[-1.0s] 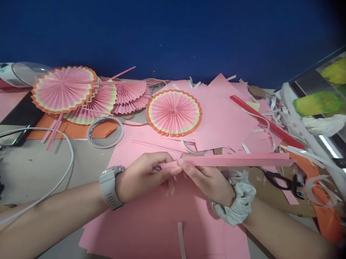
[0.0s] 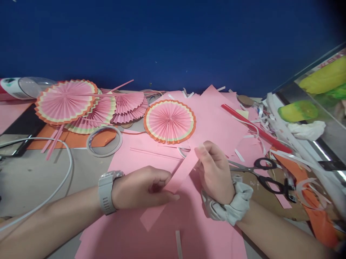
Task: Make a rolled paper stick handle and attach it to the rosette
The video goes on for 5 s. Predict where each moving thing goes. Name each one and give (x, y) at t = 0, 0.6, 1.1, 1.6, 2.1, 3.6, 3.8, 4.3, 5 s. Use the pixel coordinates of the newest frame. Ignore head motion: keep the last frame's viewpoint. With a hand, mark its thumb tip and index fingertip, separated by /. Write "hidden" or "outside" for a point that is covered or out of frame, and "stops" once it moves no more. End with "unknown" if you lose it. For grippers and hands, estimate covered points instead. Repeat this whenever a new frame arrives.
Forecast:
long pink paper strip: (181, 175) (178, 176) (180, 173) (192, 166) (176, 184) (186, 180) (183, 179) (181, 182) (180, 178)
left hand: (176, 201)/(154, 192) (174, 188)/(164, 196) (175, 191)/(160, 192) (176, 203)/(165, 204) (177, 202)/(158, 202) (170, 168)/(172, 194) (175, 183)/(174, 198) (179, 197)/(167, 193) (178, 185)/(171, 193)
right hand: (198, 144)/(202, 158) (174, 173)/(177, 189) (177, 171)/(185, 188) (197, 149)/(202, 167) unknown

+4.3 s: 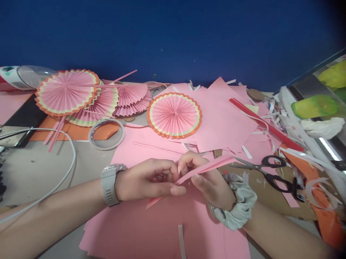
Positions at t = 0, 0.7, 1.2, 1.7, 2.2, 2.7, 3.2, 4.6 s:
long pink paper strip: (187, 177) (185, 173) (180, 164) (179, 165) (177, 165) (178, 165) (177, 165) (175, 165)
left hand: (184, 193)/(171, 188) (184, 180)/(176, 188) (178, 166)/(172, 184) (180, 177)/(173, 178) (179, 172)/(168, 182) (179, 169)/(172, 181) (176, 170)/(175, 182) (181, 169)/(178, 180)
right hand: (190, 175)/(183, 174) (187, 168)/(186, 176) (174, 167)/(176, 173) (173, 167)/(181, 181) (178, 163)/(181, 176) (177, 163)/(177, 168) (174, 163)/(177, 167) (180, 155)/(178, 158)

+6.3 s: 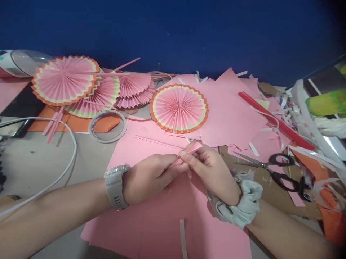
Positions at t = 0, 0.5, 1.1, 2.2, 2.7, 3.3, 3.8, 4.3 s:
long pink paper strip: (178, 161) (177, 159) (177, 159) (180, 166) (184, 167) (182, 165) (182, 162) (184, 161)
left hand: (185, 163)/(182, 179) (183, 159)/(180, 175) (183, 156)/(181, 175) (184, 165)/(174, 182) (188, 167)/(185, 186) (189, 169)/(180, 188) (186, 163)/(181, 183) (185, 164)/(180, 185)
right hand: (179, 154)/(184, 160) (183, 152)/(183, 159) (185, 147)/(186, 158) (184, 161)/(182, 176) (189, 154)/(197, 172) (196, 147)/(202, 164) (189, 153)/(191, 171) (202, 141)/(206, 161)

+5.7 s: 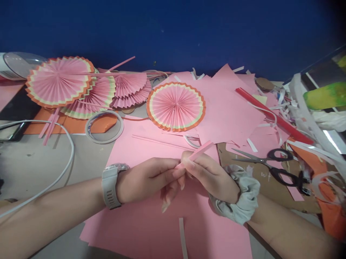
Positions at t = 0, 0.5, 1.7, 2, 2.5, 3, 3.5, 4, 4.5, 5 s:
long pink paper strip: (181, 165) (181, 165) (185, 163) (188, 159) (194, 155) (199, 150) (207, 152) (215, 152) (214, 151) (213, 149)
left hand: (184, 168)/(183, 187) (185, 166)/(182, 185) (185, 168)/(184, 189) (183, 165)/(178, 187) (181, 164)/(181, 182) (181, 164)/(180, 182) (183, 164)/(177, 179) (182, 162)/(178, 175) (181, 163)/(177, 176) (182, 162)/(178, 179)
right hand: (184, 160)/(186, 187) (181, 158)/(186, 185) (181, 159)/(185, 186) (187, 150)/(194, 173) (179, 157)/(182, 178) (178, 156)/(181, 175) (183, 153)/(183, 170) (185, 152)/(189, 172) (184, 152)/(190, 171) (182, 154)/(189, 172)

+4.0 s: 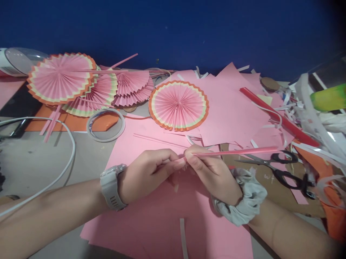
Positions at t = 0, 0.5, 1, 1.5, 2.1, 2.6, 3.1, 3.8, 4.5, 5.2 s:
long pink paper strip: (219, 153) (217, 152) (217, 150) (221, 146) (229, 151) (250, 160) (231, 148) (242, 149) (193, 168) (190, 171)
left hand: (184, 162)/(180, 175) (184, 163)/(178, 176) (184, 163)/(180, 180) (184, 164)/(181, 176) (182, 161)/(181, 176) (185, 158)/(183, 171) (175, 153)/(176, 166) (179, 159)/(170, 174) (187, 178)/(166, 194) (189, 176)/(174, 199)
right hand: (188, 152)/(191, 173) (187, 152)/(192, 171) (184, 154)/(191, 173) (186, 156)/(192, 172) (185, 154)/(188, 172) (195, 150)/(198, 169) (196, 147)/(200, 169) (196, 148)/(205, 167) (184, 162)/(194, 175) (224, 133)/(225, 154)

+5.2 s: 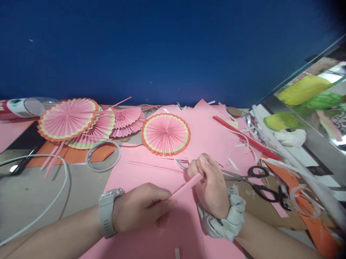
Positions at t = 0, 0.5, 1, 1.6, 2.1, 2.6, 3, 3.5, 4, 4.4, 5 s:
long pink paper strip: (178, 194) (175, 195) (172, 192) (175, 185) (170, 185) (172, 182) (170, 187) (169, 194) (168, 197) (169, 193) (167, 195)
left hand: (177, 199)/(166, 226) (171, 189)/(174, 216) (171, 187)/(173, 207) (174, 196)/(173, 205) (169, 184)/(166, 203) (169, 188)/(164, 206) (172, 189)/(165, 204) (175, 200)/(168, 210) (160, 210)/(158, 213) (173, 199)/(168, 214) (170, 205)/(159, 222)
right hand: (200, 157)/(205, 176) (173, 195)/(180, 202) (172, 187)/(175, 193) (181, 166)/(181, 178) (167, 187)/(165, 194) (165, 188)/(166, 191) (168, 185)/(167, 188) (167, 188)/(169, 194) (167, 190)/(173, 197) (169, 186)/(176, 198) (175, 174)/(179, 192)

